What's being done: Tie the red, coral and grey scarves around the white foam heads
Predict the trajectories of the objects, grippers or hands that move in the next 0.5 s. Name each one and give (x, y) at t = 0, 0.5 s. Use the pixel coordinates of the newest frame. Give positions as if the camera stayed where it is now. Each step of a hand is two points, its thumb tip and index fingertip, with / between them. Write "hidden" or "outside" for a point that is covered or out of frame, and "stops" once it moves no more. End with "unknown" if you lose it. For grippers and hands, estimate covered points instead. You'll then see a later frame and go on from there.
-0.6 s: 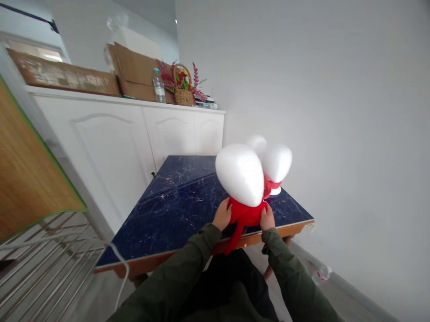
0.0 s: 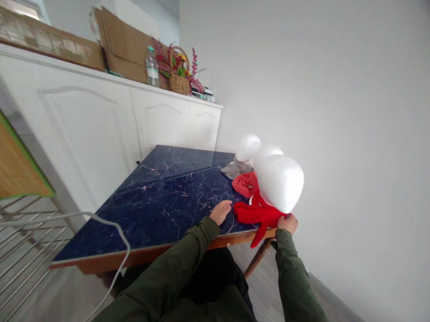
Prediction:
left hand: (231, 209)/(233, 204) (199, 196)/(198, 195)

